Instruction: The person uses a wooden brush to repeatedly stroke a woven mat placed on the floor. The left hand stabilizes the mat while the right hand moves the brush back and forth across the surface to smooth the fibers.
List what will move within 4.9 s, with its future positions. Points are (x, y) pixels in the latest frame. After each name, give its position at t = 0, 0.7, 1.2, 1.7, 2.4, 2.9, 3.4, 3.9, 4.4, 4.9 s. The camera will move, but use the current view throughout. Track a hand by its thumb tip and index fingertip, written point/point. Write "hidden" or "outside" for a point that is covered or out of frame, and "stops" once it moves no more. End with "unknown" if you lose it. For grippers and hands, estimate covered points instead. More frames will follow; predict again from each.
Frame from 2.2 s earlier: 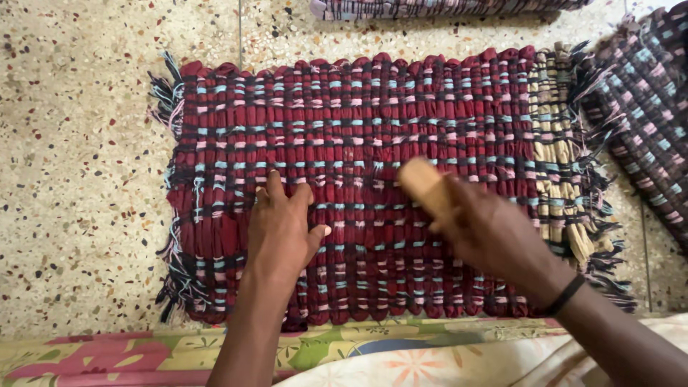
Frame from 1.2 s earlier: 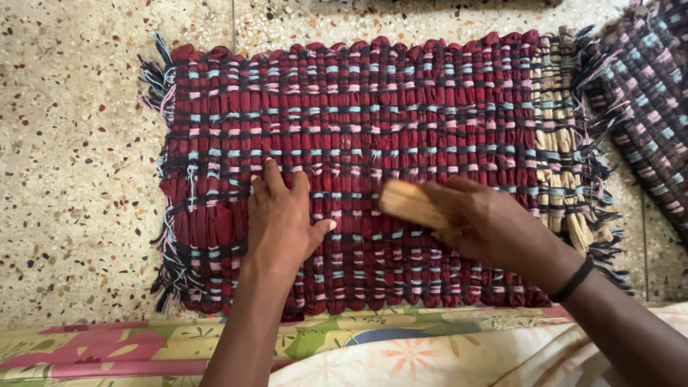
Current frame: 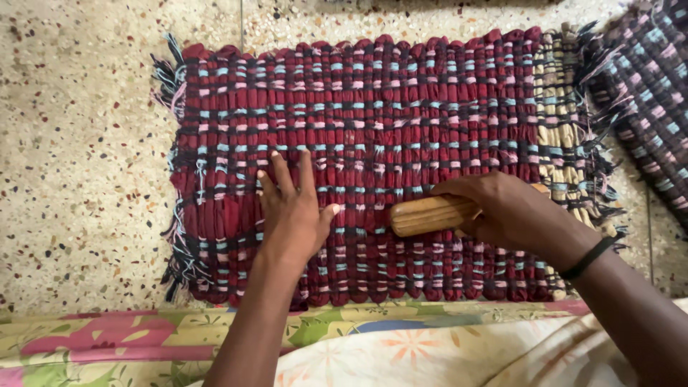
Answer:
wooden brush: (457, 210) (459, 212) (455, 215) (457, 217) (456, 215) (456, 219) (454, 213) (448, 214) (437, 214) (433, 205)
left hand: (337, 207)/(304, 149) (336, 210)/(301, 158) (338, 202)/(305, 161) (319, 201)/(306, 162) (326, 192)/(308, 161) (330, 200)/(304, 166) (322, 202)/(306, 165) stops
right hand: (459, 221)/(431, 189) (457, 229)/(437, 193) (460, 225)/(432, 193) (462, 228)/(431, 201) (466, 226)/(431, 196) (458, 232)/(430, 199) (451, 224)/(436, 186) (466, 221)/(459, 209) (449, 216)/(443, 214) (450, 213)/(446, 204)

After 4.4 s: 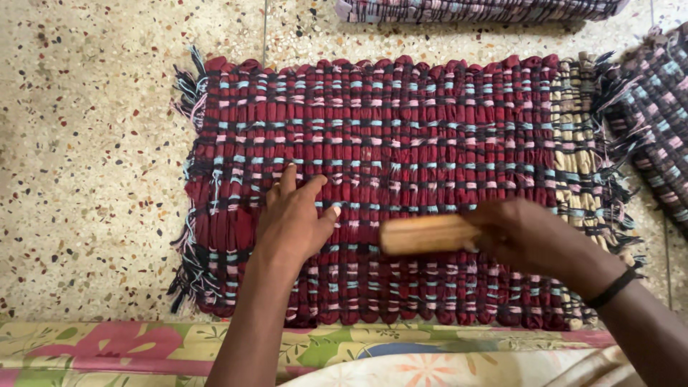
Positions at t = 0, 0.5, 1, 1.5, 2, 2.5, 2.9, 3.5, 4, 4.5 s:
wooden brush: (451, 232) (447, 223) (448, 224) (448, 225) (448, 224) (447, 223) (448, 226) (452, 226) (459, 227) (470, 219)
left hand: (335, 213)/(319, 176) (334, 214)/(318, 175) (336, 216)/(320, 176) (329, 212)/(319, 175) (321, 210)/(320, 175) (323, 212)/(317, 178) (328, 215)/(319, 179) (307, 219)/(317, 178) (318, 209)/(318, 179) (320, 211)/(319, 179)
right hand: (464, 234)/(457, 233) (465, 232)/(461, 222) (464, 232)/(457, 217) (469, 234)/(459, 211) (468, 236)/(461, 207) (465, 234)/(457, 204) (468, 235)/(456, 207) (468, 233)/(453, 222) (476, 237)/(470, 234) (492, 230)/(483, 227)

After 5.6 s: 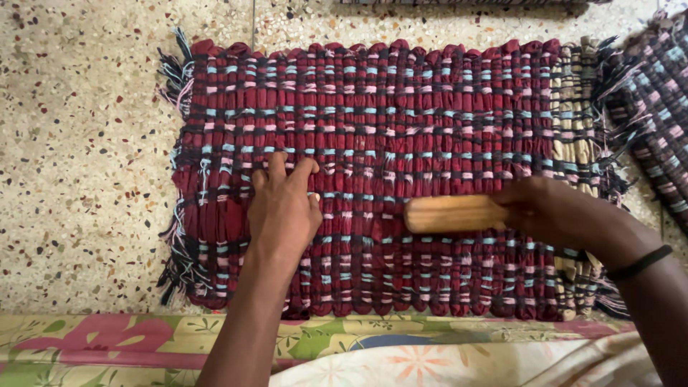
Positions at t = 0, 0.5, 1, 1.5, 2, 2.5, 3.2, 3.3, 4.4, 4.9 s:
wooden brush: (477, 213) (462, 219) (453, 237) (449, 238) (445, 231) (447, 179) (512, 135) (526, 137) (468, 156) (464, 151)
left hand: (313, 201)/(313, 169) (313, 203)/(311, 170) (314, 202)/(312, 169) (312, 201)/(312, 169) (311, 200)/(311, 167) (316, 210)/(311, 169) (324, 207)/(315, 173) (326, 206)/(315, 171) (371, 202)/(318, 182) (371, 201)/(322, 183)
right hand: (492, 220)/(484, 212) (480, 231)/(470, 218) (467, 241)/(447, 238) (465, 240)/(444, 234) (463, 241)/(444, 235) (459, 210)/(473, 227) (507, 160)/(493, 180) (513, 152)/(497, 174) (463, 177)/(461, 198) (475, 180)/(497, 121)

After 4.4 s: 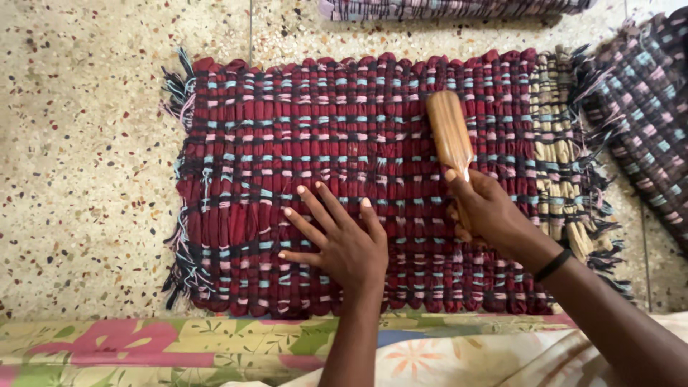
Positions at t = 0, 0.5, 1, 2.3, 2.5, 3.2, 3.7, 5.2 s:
wooden brush: (455, 154) (451, 149) (455, 138) (448, 163) (468, 184) (458, 160) (492, 129) (502, 120)
left hand: (365, 201)/(314, 184) (365, 200)/(317, 184) (369, 196)/(325, 181) (263, 173)/(256, 175) (251, 225)/(220, 211) (246, 140)/(245, 131) (223, 141)/(227, 135) (223, 151)/(215, 141)
right hand: (451, 174)/(451, 194) (462, 176)/(480, 120) (460, 164)/(469, 119) (464, 196)/(467, 144) (492, 213)/(485, 167) (465, 193)/(479, 188) (480, 158)/(487, 174) (490, 150)/(500, 179)

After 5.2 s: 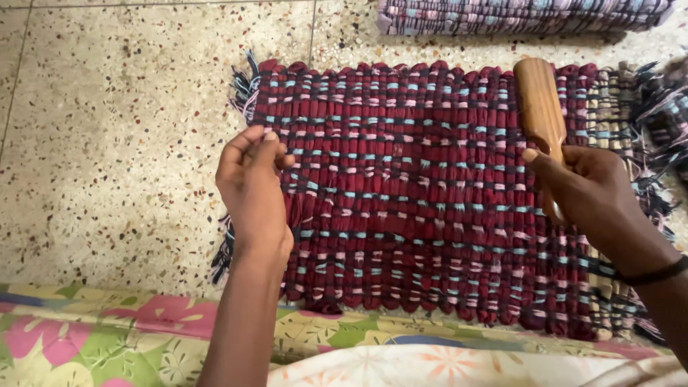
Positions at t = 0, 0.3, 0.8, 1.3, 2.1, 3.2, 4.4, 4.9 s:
wooden brush: (546, 129) (528, 145) (523, 136) (494, 159) (484, 201) (481, 158) (503, 149) (496, 142)
left hand: (271, 138)/(265, 129) (267, 127)/(262, 118) (309, 145)/(310, 139) (364, 235)/(355, 211) (346, 216)/(326, 228) (398, 225)/(388, 190) (374, 217)/(353, 170) (371, 221)/(354, 175)
right hand: (532, 159)/(540, 189) (522, 159)/(532, 195) (531, 164)/(516, 186) (519, 185)/(518, 191) (513, 205)/(491, 197) (515, 189)/(502, 149) (518, 175)/(522, 135) (518, 173)/(516, 130)

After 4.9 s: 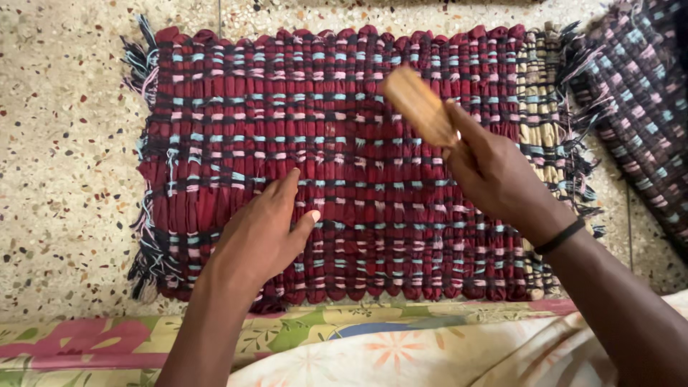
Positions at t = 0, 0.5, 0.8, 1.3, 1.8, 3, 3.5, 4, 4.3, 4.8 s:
wooden brush: (432, 121) (446, 122) (452, 113) (453, 135) (454, 107) (467, 98) (464, 115) (415, 148) (450, 116) (402, 139)
left hand: (311, 216)/(290, 167) (313, 213)/(292, 172) (313, 219)/(294, 174) (316, 218)/(299, 181) (317, 219)/(301, 184) (318, 225)/(302, 193) stops
right hand: (454, 153)/(451, 108) (465, 155)/(457, 111) (469, 143)/(469, 102) (470, 157)/(467, 127) (474, 143)/(470, 97) (464, 128)/(459, 145) (449, 149)/(449, 164) (421, 189)/(428, 195) (437, 148)/(441, 166) (414, 178)/(413, 183)

